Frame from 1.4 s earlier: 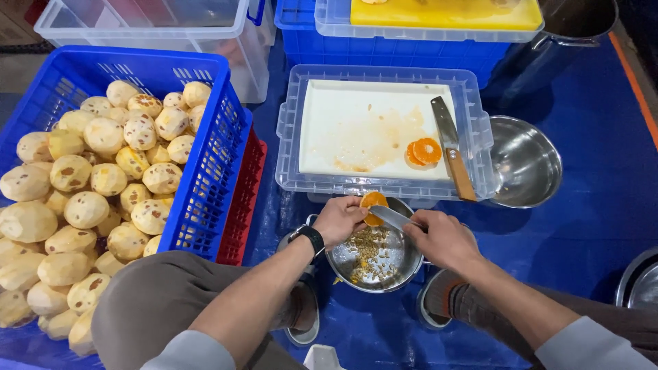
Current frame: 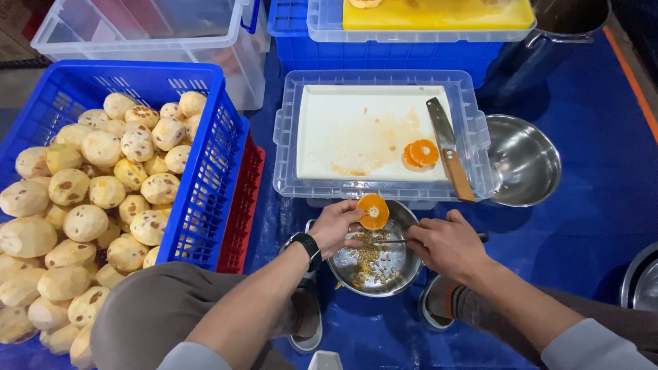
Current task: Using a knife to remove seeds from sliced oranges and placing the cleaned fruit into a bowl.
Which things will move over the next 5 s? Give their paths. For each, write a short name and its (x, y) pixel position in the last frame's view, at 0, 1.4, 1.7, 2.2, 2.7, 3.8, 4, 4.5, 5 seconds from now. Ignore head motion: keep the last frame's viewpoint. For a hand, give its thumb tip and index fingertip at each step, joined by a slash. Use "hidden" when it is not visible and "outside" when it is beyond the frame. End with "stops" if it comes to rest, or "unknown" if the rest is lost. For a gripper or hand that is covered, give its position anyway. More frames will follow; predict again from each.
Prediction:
black-handled knife: (404, 242) (414, 222) (414, 219) (418, 221) (415, 226) (412, 237) (415, 232) (426, 213) (418, 222)
left hand: (363, 210)/(365, 207) (372, 217)/(370, 210) (368, 212)/(367, 208) (370, 211)/(367, 206) (371, 211)/(366, 204) (385, 216)/(383, 207) (385, 227)/(387, 210) (371, 214)/(357, 196) (374, 218)/(367, 201)
right hand: (407, 243)/(416, 244) (417, 224)/(420, 234) (418, 224)/(422, 228) (422, 226)/(423, 232) (415, 230)/(418, 239) (409, 241)/(417, 253) (413, 236)/(415, 244) (430, 216)/(432, 219) (422, 225)/(424, 228)

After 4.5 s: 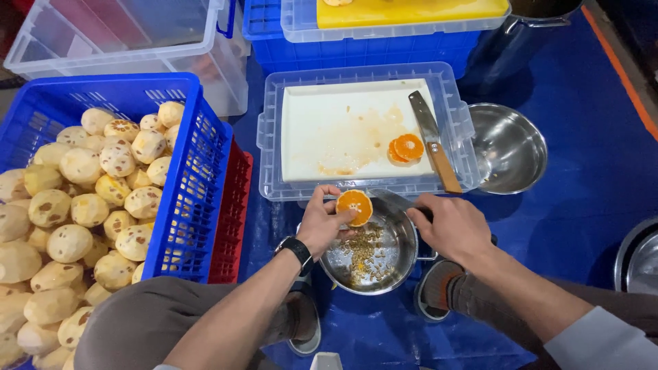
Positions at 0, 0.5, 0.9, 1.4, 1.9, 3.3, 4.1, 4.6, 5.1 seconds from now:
black-handled knife: (410, 208) (403, 217) (405, 218) (403, 220) (399, 224) (410, 212) (409, 216) (401, 221) (402, 219)
left hand: (356, 212)/(341, 195) (360, 215)/(352, 199) (358, 215)/(351, 200) (355, 212)/(349, 197) (356, 215)/(348, 201) (355, 216)/(347, 205) (352, 212)/(344, 204) (358, 219)/(354, 187) (364, 207)/(358, 191)
right hand: (414, 211)/(417, 213) (407, 220)/(410, 222) (413, 220)/(414, 224) (412, 224)/(414, 228) (402, 227)/(404, 230) (413, 218)/(414, 217) (410, 223)/(413, 225) (399, 227)/(401, 239) (400, 226)/(404, 240)

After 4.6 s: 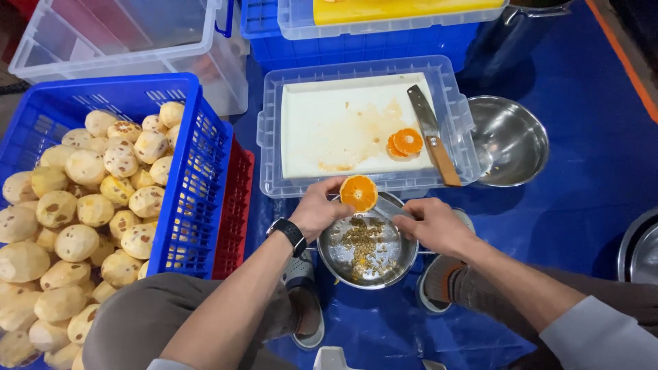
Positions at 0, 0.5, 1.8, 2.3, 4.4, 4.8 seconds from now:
black-handled knife: (399, 214) (399, 212) (468, 149) (477, 114) hidden hidden
wooden-handled knife: (432, 136) (432, 136) (432, 136) (432, 136) hidden (319, 150)
orange slice: (359, 193) (360, 196) (415, 141) (415, 101) hidden hidden
stack of orange slices: (405, 144) (405, 144) (412, 147) (411, 107) hidden hidden
left hand: (356, 213)/(352, 181) (362, 201)/(356, 185) (414, 146)/(407, 138) (412, 107)/(410, 96) (49, 310)/(20, 295) (73, 312)/(29, 297)
right hand: (397, 220)/(399, 232) (397, 219)/(401, 232) (473, 168)/(472, 161) (475, 126)/(468, 130) unknown

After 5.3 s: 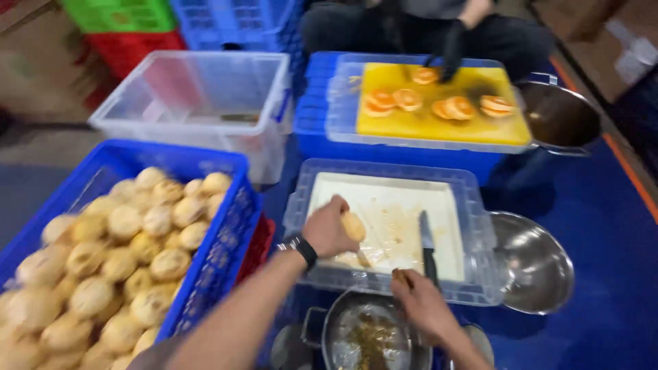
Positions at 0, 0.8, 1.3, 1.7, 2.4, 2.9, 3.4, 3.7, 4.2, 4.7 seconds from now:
wooden-handled knife: (385, 270) (374, 265) (375, 272) (367, 253) (362, 237) (363, 241) (385, 292) (400, 284) (373, 276) (361, 248)
small orange end slice: hidden hidden hidden hidden hidden hidden (371, 237) (381, 233) (399, 220) (399, 220)
left hand: (354, 247)/(342, 215) (353, 239)/(348, 227) (356, 235)/(348, 227) (355, 235)/(347, 229) (356, 237)/(346, 227) (354, 236)/(345, 227) stops
right hand: (391, 282)/(392, 284) (383, 276)/(377, 297) (387, 286)/(382, 301) (376, 261)/(373, 282) (365, 244)/(364, 262) (363, 246)/(362, 262) (395, 300)/(392, 325) (405, 291)/(403, 315) (379, 282)/(376, 302) (372, 251)/(373, 263)

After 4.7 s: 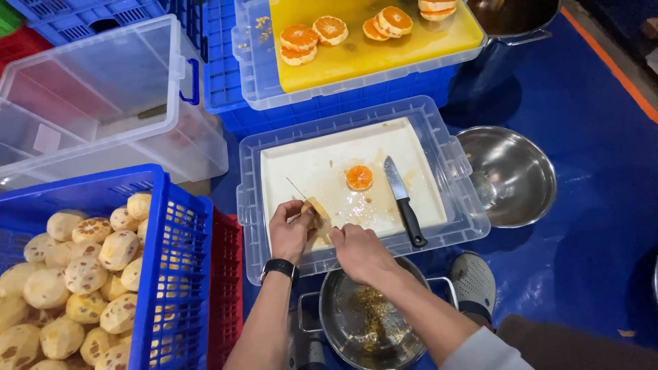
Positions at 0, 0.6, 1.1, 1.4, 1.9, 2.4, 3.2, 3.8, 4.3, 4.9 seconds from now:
wooden-handled knife: (327, 224) (331, 236) (334, 236) (330, 222) (364, 267) (340, 253) (330, 241) (333, 249) (330, 238) (352, 252)
orange slice: hidden hidden hidden hidden (329, 206) (346, 193) stops
left hand: (313, 209)/(305, 204) (316, 208)/(306, 204) (315, 207)/(306, 203) (312, 208)/(305, 204) (310, 207)/(304, 206) (302, 216)/(303, 209) (310, 215)/(305, 207) (312, 214)/(305, 208) (314, 213)/(306, 207) (298, 222)/(299, 208)
right hand: (336, 228)/(344, 236) (338, 240)/(341, 255) (336, 244)/(342, 264) (328, 228)/(339, 244) (374, 282)/(377, 305) (342, 263)/(348, 268) (339, 253)/(343, 268) (341, 258)/(342, 276) (333, 251)/(337, 271) (359, 261)/(367, 272)

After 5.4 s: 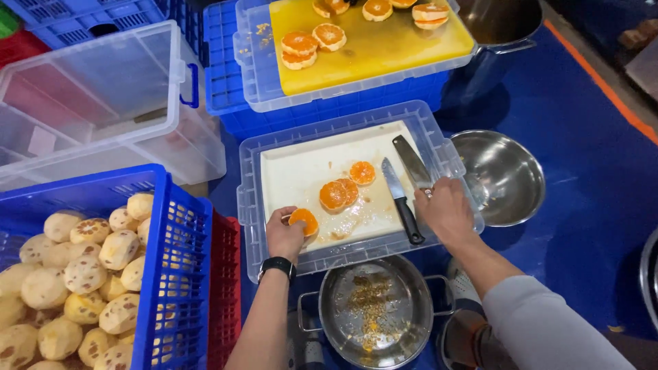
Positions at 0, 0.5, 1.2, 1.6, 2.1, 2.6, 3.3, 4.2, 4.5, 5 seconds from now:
black-handled knife: (400, 199) (403, 195) (433, 184) (436, 208) (419, 290) (420, 295) (417, 301) (400, 220) (385, 187) (390, 196)
peeled orange: (302, 222) (309, 222) (311, 224) (311, 224) (311, 224) (311, 224) (311, 231) (295, 184) stops
small orange end slice: (362, 173) (362, 173) (369, 169) (375, 197) (365, 311) (361, 292) (308, 224) (293, 178) (302, 180) (300, 179)
left hand: (302, 222)/(295, 211) (301, 214)/(302, 207) (363, 179)/(363, 159) (367, 204)/(366, 186) (360, 301)/(367, 284) (356, 287)/(365, 271) (308, 222)/(310, 216) (295, 176)/(289, 170) (303, 182)/(293, 170) (339, 210)/(333, 183)
right hand: (415, 196)/(438, 194) (404, 218)/(414, 202) (432, 200)/(432, 200) (443, 218)/(429, 207) (424, 287)/(417, 283) (421, 291)/(417, 287) (423, 300)/(425, 300) (401, 234)/(403, 222) (393, 197)/(389, 186) (398, 208)/(394, 203)

